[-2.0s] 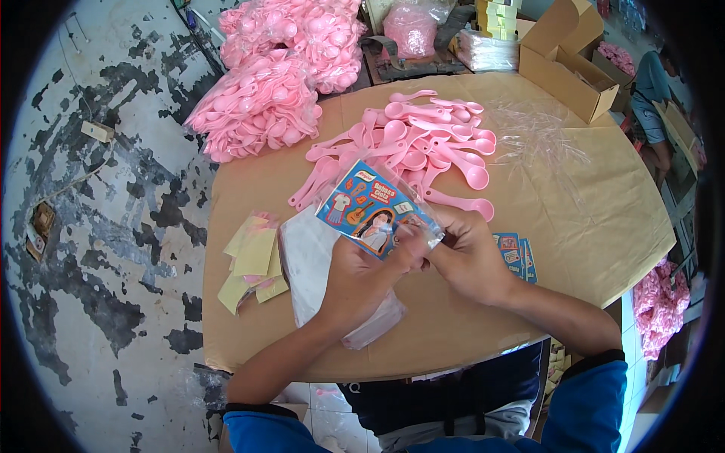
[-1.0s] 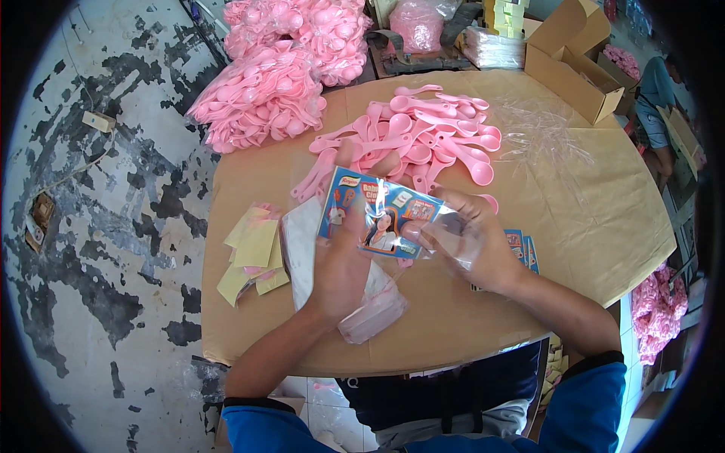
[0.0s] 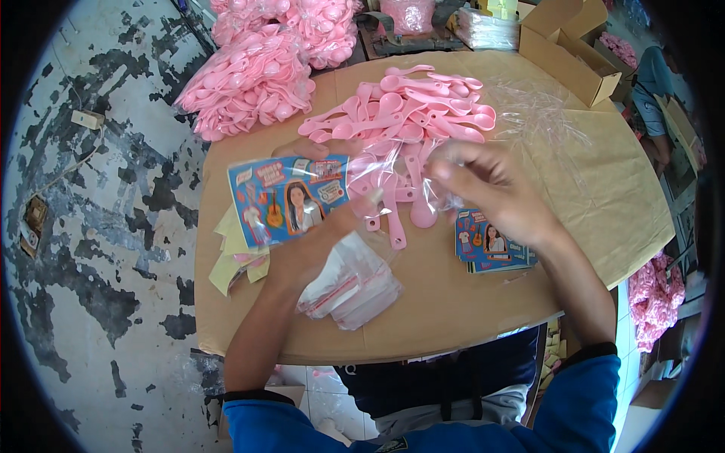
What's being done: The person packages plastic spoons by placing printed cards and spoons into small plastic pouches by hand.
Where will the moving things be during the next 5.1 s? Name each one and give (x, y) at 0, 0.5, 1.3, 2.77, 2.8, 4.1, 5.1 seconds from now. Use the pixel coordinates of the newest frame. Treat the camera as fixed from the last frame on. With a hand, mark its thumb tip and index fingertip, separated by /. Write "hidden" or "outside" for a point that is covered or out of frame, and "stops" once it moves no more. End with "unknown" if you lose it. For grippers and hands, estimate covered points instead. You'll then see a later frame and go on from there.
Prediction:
blue printed card with yellow back: (289, 199) (291, 182) (320, 183) (448, 279) (449, 277) (422, 271) (430, 249)
clear plastic pouch: (346, 188) (345, 180) (365, 183) (442, 245) (443, 242) (422, 232) (427, 228)
pink plastic spoon: hidden hidden (424, 188) (432, 251) (432, 249) (408, 231) (409, 207)
left hand: (362, 193)/(319, 146) (353, 180)/(321, 129) (360, 176)/(343, 128) (410, 205)/(430, 191) (408, 205)/(428, 192) (391, 186)/(409, 177) (398, 189)/(413, 177)
right hand: (455, 132)/(432, 161) (468, 165)/(469, 158) (444, 160)/(419, 166) (456, 174)/(454, 173) (455, 174)/(452, 169) (562, 97)/(547, 77) (449, 179)/(432, 170)

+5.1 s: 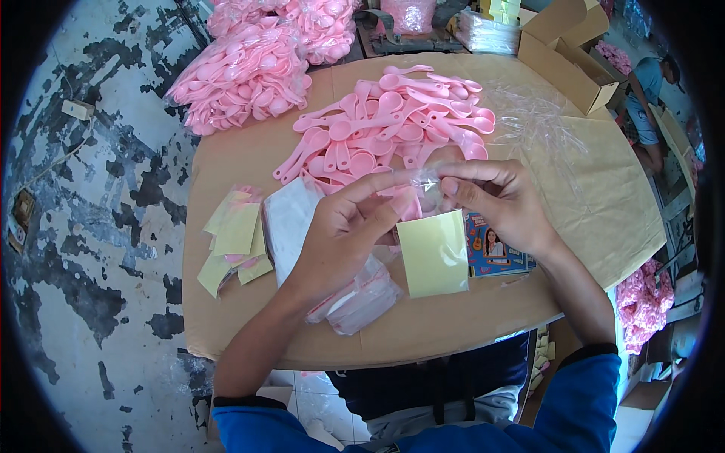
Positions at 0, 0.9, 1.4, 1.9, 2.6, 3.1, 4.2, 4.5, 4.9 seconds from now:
blue printed card with yellow back: (434, 254) (410, 243) (245, 243) stops
clear plastic pouch: (431, 232) (408, 227) (247, 233) stops
pink plastic spoon: (409, 210) (389, 196) hidden hidden hidden hidden hidden hidden hidden
blue printed card with yellow back: (496, 243) (496, 243) (496, 243) (496, 243) (449, 183) (398, 207) (286, 195) (260, 189) (255, 177)
clear plastic pouch: hidden hidden (319, 244) (366, 211) (332, 180) (346, 192) (342, 186) (320, 173) (313, 163)
left hand: (399, 190)/(413, 178) (387, 221)/(373, 199) (263, 188)/(262, 174) (380, 209)/(406, 195) (344, 168)/(356, 156) (363, 182)/(374, 165) (352, 205)/(326, 149) (309, 169)/(290, 133) (297, 157)/(275, 122)
right hand: (450, 182)/(433, 172) (447, 204)/(440, 173) (361, 239)/(370, 215) (404, 199)/(398, 205) (455, 175)/(447, 172) (412, 207)/(404, 202) (440, 144)/(413, 183) (431, 170)/(416, 161) (464, 160)/(451, 147)

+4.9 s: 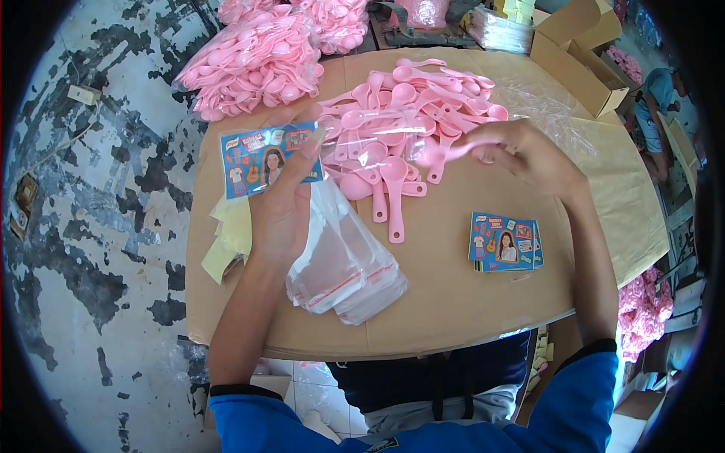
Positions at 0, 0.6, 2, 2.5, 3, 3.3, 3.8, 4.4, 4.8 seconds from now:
blue printed card with yellow back: (271, 159) (389, 140) (430, 294) (413, 300) (409, 311) (411, 303) (410, 301) (420, 268) (425, 257)
clear plastic pouch: (326, 149) (439, 139) (425, 264) (414, 267) (416, 279) (415, 272) (413, 266) (416, 228) (421, 231)
pink plastic spoon: (455, 151) (471, 151) (416, 252) (407, 255) (413, 269) (411, 263) (409, 261) (405, 226) (412, 217)
left hand: (311, 142)/(289, 108) (347, 162)/(348, 130) (400, 205)/(415, 190) (401, 208)/(407, 190) (406, 227)/(417, 201) (402, 216)/(419, 201) (401, 215)/(415, 195) (384, 179)/(402, 172) (396, 184)/(411, 173)
right hand: (476, 154)/(464, 141) (507, 148)/(500, 134) (428, 195)/(425, 173) (423, 203)/(421, 183) (440, 191)/(438, 171) (427, 203)/(432, 185) (461, 176)/(467, 168) (524, 127)/(508, 107) (432, 199)/(420, 183)

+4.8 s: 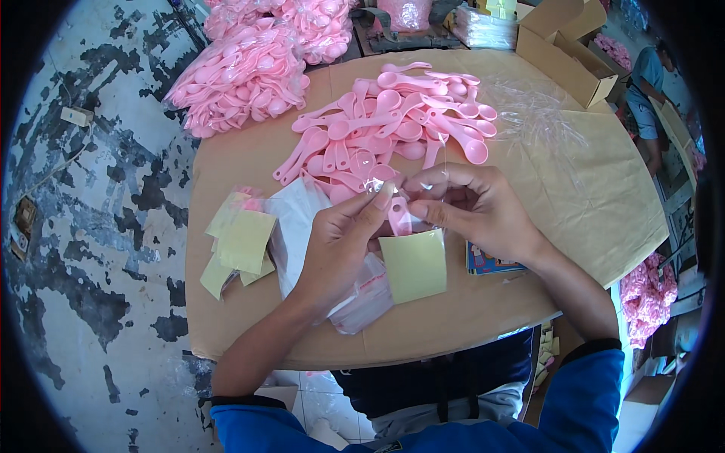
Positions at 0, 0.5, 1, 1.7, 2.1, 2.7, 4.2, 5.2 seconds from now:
blue printed card with yellow back: (246, 240) (246, 240) (246, 240) (246, 240) (250, 238) (255, 234) (238, 166) (238, 166)
clear plastic pouch: (248, 231) (248, 231) (248, 231) (248, 231) (249, 228) (251, 224) (238, 160) (238, 160)
blue printed card with yellow back: (415, 265) (410, 260) (412, 254) (421, 254) (252, 228) (292, 217) (268, 150) (268, 150)
clear plastic pouch: (411, 238) (409, 238) (410, 240) (419, 238) (250, 209) (289, 211) (266, 147) (266, 147)
pink plastic spoon: (401, 224) (396, 213) (397, 214) (401, 215) (226, 171) hidden hidden hidden
pile of yellow-backed spoon packets: (232, 249) (232, 249) (232, 249) (232, 249) (232, 249) (225, 248) (218, 203) (218, 203)
left hand: (383, 193)/(399, 180) (381, 192)/(397, 178) (370, 210)/(393, 209) (403, 234)/(389, 220) (239, 179)/(235, 153) (286, 253)/(268, 201) (164, 279)/(147, 259) (363, 311)/(348, 297)
right hand: (420, 205)/(407, 190) (428, 192)/(412, 184) (450, 198)/(440, 206) (452, 192)/(438, 188) (446, 189)/(436, 162) (437, 208)/(432, 180) (437, 224)/(422, 193) (507, 189)/(499, 173)

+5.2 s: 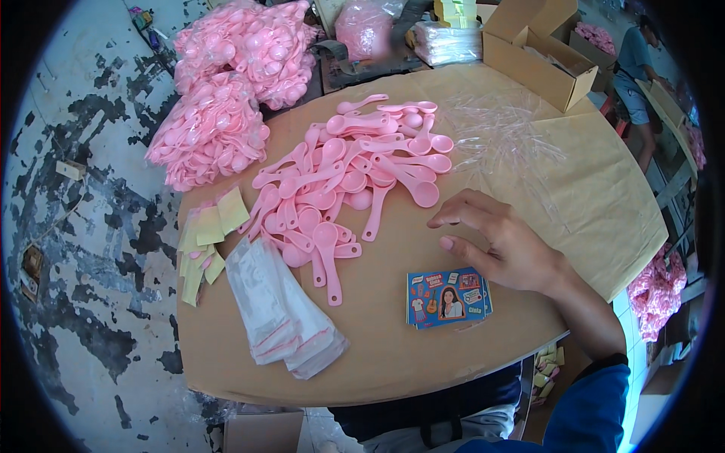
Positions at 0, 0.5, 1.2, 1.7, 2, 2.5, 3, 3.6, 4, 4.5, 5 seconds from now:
left hand: (334, 351)/(323, 337) (337, 349)/(326, 335) (338, 344)/(328, 330) (339, 344)/(330, 332) (340, 346)/(331, 334) (341, 347)/(333, 336) (341, 352)/(334, 341) (340, 361)/(334, 350) (339, 375)/(333, 365) outside (277, 303)/(256, 286)

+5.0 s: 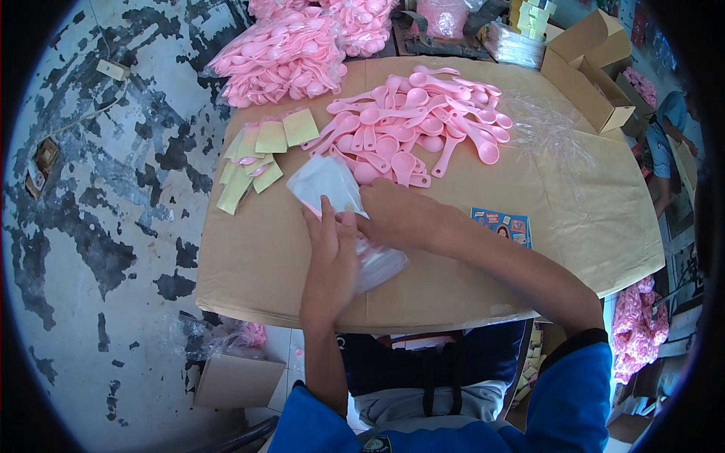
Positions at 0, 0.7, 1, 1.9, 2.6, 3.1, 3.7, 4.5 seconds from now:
blue printed card with yellow back: (501, 226) (501, 226) (501, 226) (501, 226) (459, 167) (444, 179) (427, 161) (364, 129)
clear plastic pouch: hidden (346, 230) (356, 225) (414, 145) (386, 130) (397, 144) (417, 149) (397, 132)
stack of clear plastic pouches: (346, 219) (348, 241) (350, 242) (351, 252) stops
left hand: (346, 212)/(316, 200) (383, 295)/(373, 258) (381, 296)/(369, 259) (426, 127)/(437, 137) (395, 113)/(409, 114) (413, 135)/(416, 125) (452, 173)/(449, 157) (418, 142)/(397, 99)
right hand: (355, 217)/(367, 208) (381, 229)/(396, 230) (387, 215)/(395, 220) (471, 191)/(461, 183) (466, 158)/(456, 157) (447, 178)/(441, 174) (455, 180)/(445, 182) (476, 139)/(475, 120)

